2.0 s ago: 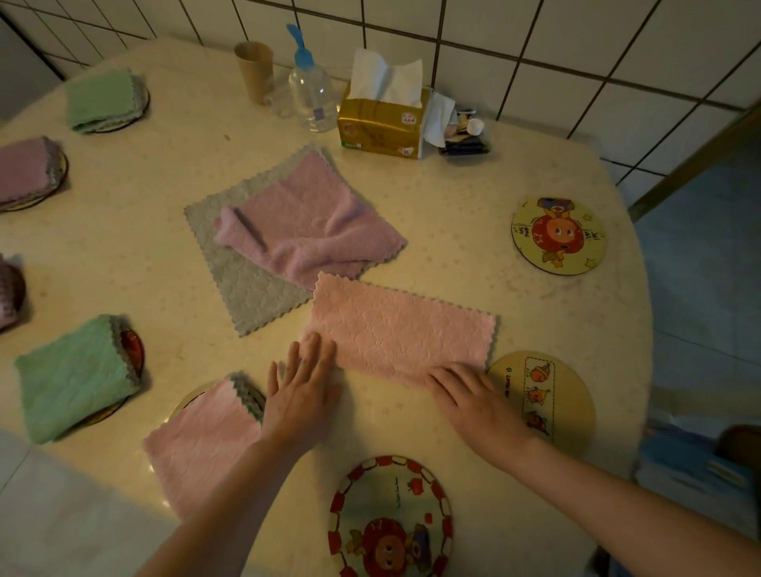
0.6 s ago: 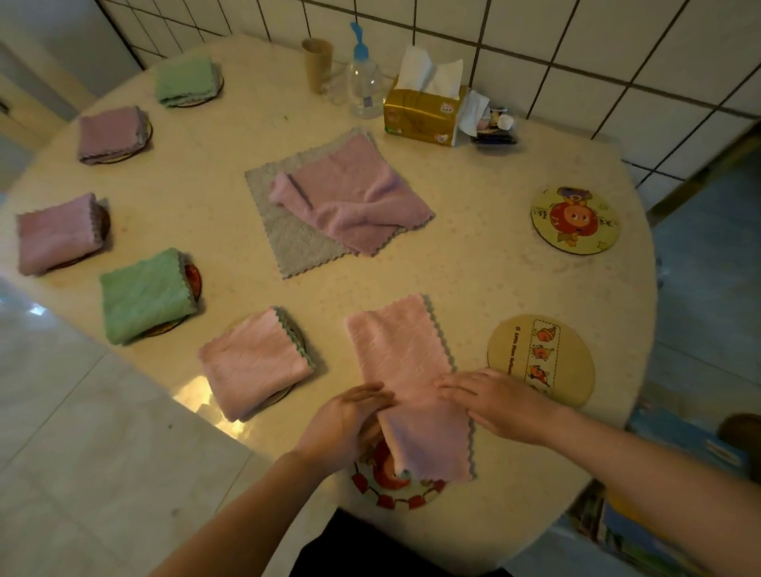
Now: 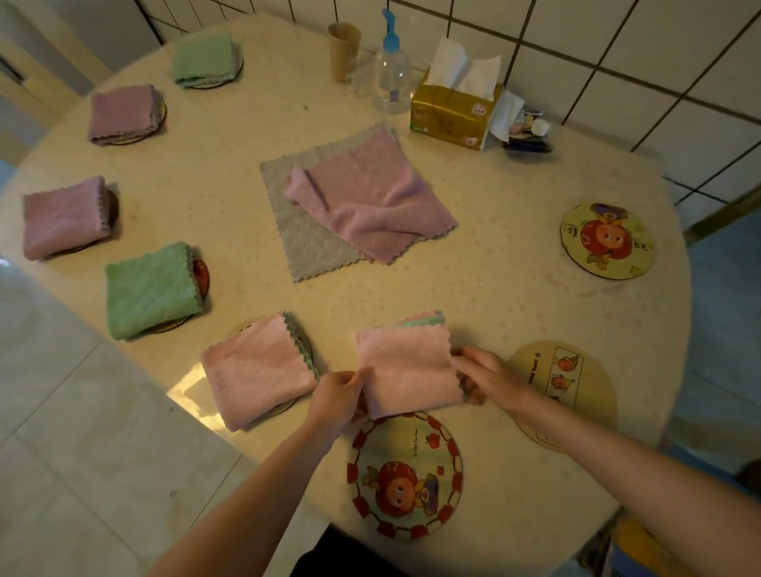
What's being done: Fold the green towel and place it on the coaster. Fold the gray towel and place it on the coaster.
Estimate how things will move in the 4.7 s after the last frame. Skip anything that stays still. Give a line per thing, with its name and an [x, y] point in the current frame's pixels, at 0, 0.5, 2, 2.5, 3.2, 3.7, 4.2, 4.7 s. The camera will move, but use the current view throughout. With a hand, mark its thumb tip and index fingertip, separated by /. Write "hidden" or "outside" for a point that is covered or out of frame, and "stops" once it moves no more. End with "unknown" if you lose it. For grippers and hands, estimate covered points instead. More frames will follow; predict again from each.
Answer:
light pink towel: [408, 369] [409, 367] [405, 413] [400, 464] [410, 453] stops
left hand: [367, 365]/[369, 397] [373, 338]/[366, 349] [374, 431]/[366, 420] [360, 461]/[346, 466] [352, 340]/[353, 327] [327, 237]/[337, 234] [337, 230]/[346, 214] [314, 211]/[322, 208]
right hand: [448, 360]/[443, 363] [434, 340]/[434, 335] [444, 429]/[449, 412] [442, 478]/[450, 455] [450, 361]/[439, 348] [363, 262]/[366, 257] [371, 248]/[370, 238] [424, 219]/[422, 221]

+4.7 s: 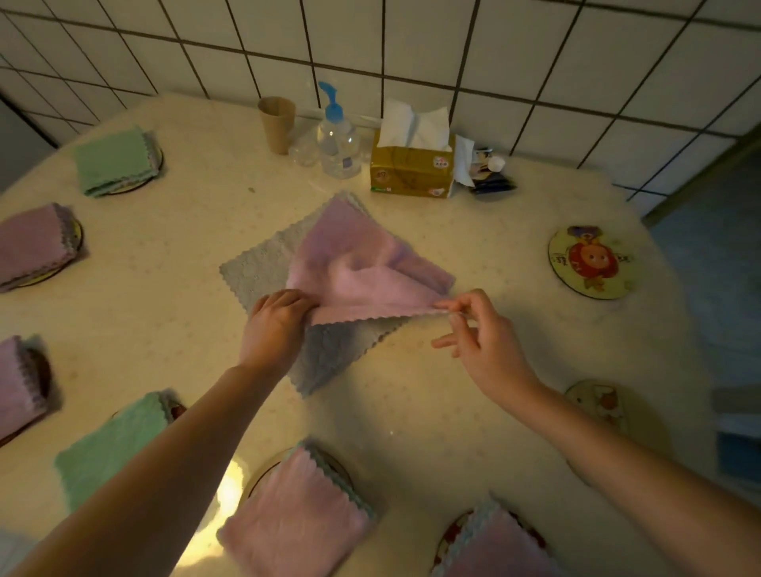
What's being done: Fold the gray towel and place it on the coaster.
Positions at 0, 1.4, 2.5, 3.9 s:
mauve and gray two-sided towel: [363, 271] [570, 442] [511, 385] [507, 356]
left hand: [307, 316]/[313, 309] [527, 532]/[509, 508] [428, 377]/[429, 382] [504, 431]/[507, 389]
right hand: [450, 312]/[448, 313] [699, 493]/[700, 500] [564, 321]/[569, 325] [599, 410]/[552, 384]

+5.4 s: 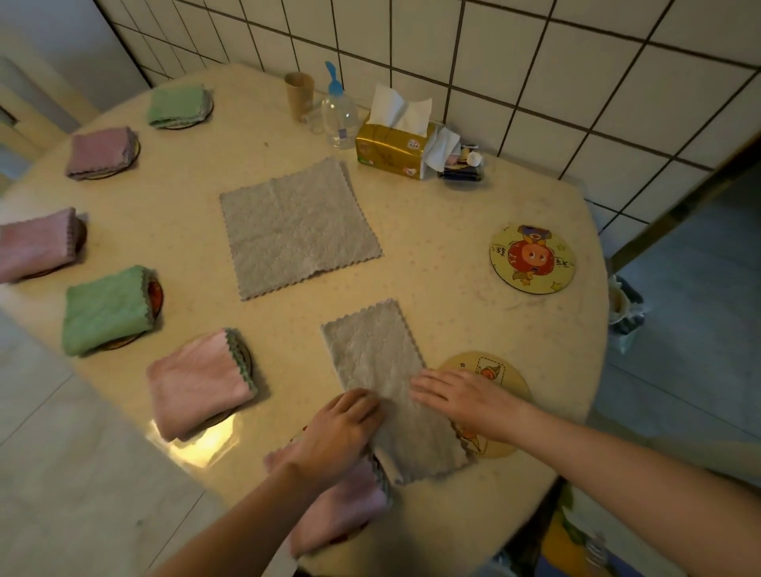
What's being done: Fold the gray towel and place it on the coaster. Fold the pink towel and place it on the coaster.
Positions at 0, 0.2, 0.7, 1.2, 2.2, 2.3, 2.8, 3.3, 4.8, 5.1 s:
mauve and gray two-sided towel: [395, 390] [389, 384] [368, 344] [367, 343] [387, 339] [403, 345] [488, 407] [487, 409] [472, 396] [472, 396]
left hand: [379, 450]/[389, 421] [361, 435]/[372, 417] [341, 360]/[339, 385] [337, 349]/[337, 381] [346, 328]/[343, 328] [359, 338]/[356, 335] [443, 432]/[439, 426] [439, 427]/[434, 427] [267, 295]/[268, 280] [259, 293]/[260, 282]
right hand: [465, 402]/[410, 383] [464, 402]/[414, 386] [401, 340]/[414, 354] [404, 332]/[412, 348] [414, 336]/[427, 330] [436, 334]/[449, 325] [519, 376]/[523, 364] [522, 379]/[522, 368] [369, 257]/[355, 243] [373, 251]/[365, 247]

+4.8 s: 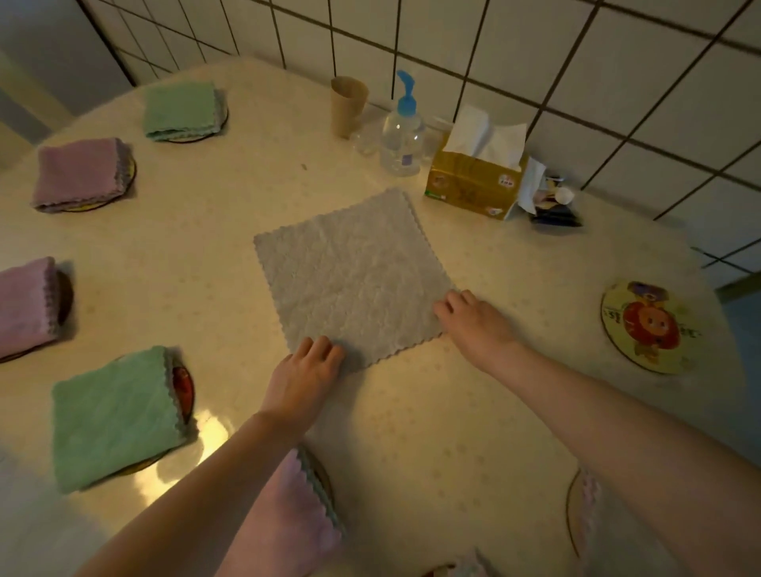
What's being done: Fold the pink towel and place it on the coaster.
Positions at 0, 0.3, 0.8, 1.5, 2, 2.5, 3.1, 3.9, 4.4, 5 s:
mauve and gray two-sided towel: [354, 280] [354, 279] [434, 397] [456, 430] [442, 397] [453, 400] [451, 404] [457, 415] [461, 421] [450, 501]
left hand: [335, 382]/[336, 362] [324, 379]/[325, 364] [327, 462]/[342, 457] [354, 403]/[348, 413] [362, 338]/[360, 344] [389, 383]/[383, 352] [378, 473]/[379, 420] [446, 563]/[462, 486] [445, 514]/[462, 448] [417, 574]/[425, 541]
right hand: [464, 329]/[442, 309] [472, 325]/[461, 318] [542, 494]/[544, 493] [559, 431]/[558, 431] [528, 360]/[528, 363] [529, 391]/[527, 363] [543, 530]/[498, 471] [523, 515]/[511, 506] [534, 529]/[513, 485] [546, 563]/[488, 526]

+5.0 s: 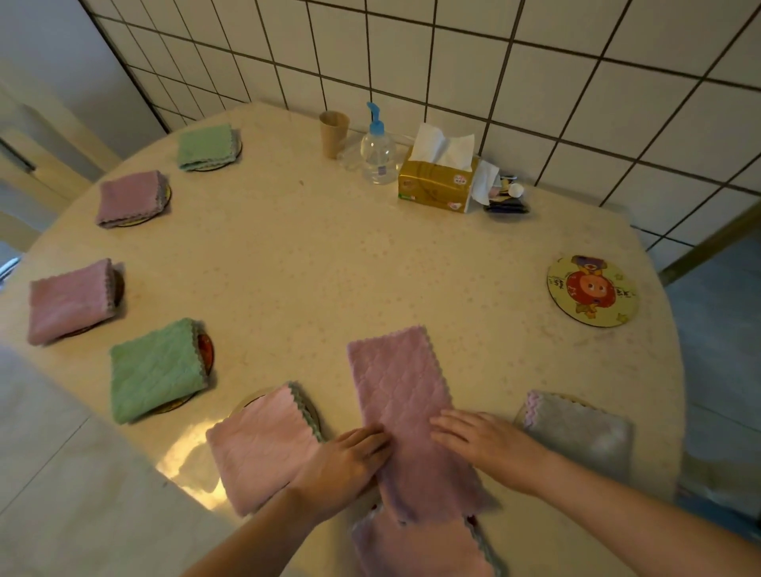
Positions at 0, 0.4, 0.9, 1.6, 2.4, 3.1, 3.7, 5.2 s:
mauve and gray two-sided towel: [580, 438] [580, 438] [580, 438] [580, 438] [580, 438] [580, 438] [580, 438] [598, 450]
mauve and gray two-sided towel: [413, 425] [406, 402] [393, 373] [393, 375] [399, 374] [544, 411] [614, 299] [587, 279]
left hand: [384, 476]/[392, 457] [380, 424]/[385, 438] [360, 370]/[360, 393] [353, 347]/[349, 350] [379, 340]/[364, 352] [509, 411]/[493, 392] [595, 319]/[576, 288] [563, 421]/[552, 421]
right hand: [492, 472]/[445, 446] [459, 450]/[422, 417] [423, 359]/[437, 370] [421, 354]/[436, 365] [415, 387]/[415, 392] [576, 391]/[572, 385] [629, 272]/[622, 264] [599, 272]/[593, 268]

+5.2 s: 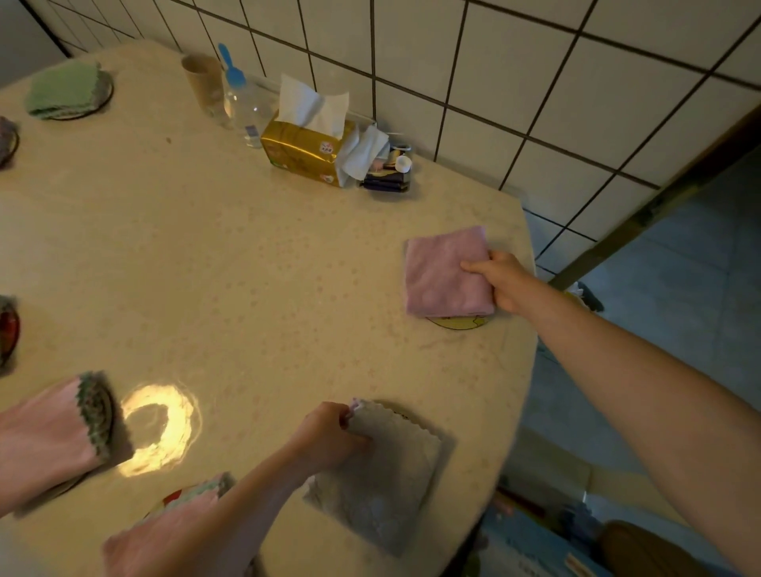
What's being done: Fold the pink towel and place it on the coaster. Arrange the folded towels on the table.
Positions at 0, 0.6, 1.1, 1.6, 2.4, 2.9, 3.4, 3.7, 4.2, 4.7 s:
light pink towel: [160, 533] [160, 533] [160, 533] [160, 533] outside outside outside outside outside outside
mauve and gray two-sided towel: [378, 473] [389, 462] [382, 458] [376, 465] stops
mauve and gray two-sided towel: [448, 274] [459, 280] stops
light pink towel: [53, 443] [53, 443] [53, 443] [53, 443] [42, 443] [34, 438] [45, 455] [43, 442] [19, 455] outside
left hand: [372, 433]/[363, 432] [391, 430]/[393, 408] [358, 432]/[342, 383] [250, 470]/[251, 450] outside [6, 452]/[21, 443] [14, 439]/[30, 425] [18, 431]/[24, 417] [8, 457]/[11, 404] outside
right hand: [457, 267]/[461, 261] [478, 282]/[477, 273] [491, 304]/[498, 282] [400, 392]/[394, 371] [184, 540]/[199, 564] [156, 559]/[185, 544] outside/[211, 552] outside/[235, 551] outside/[215, 558] [82, 492]/[80, 467]

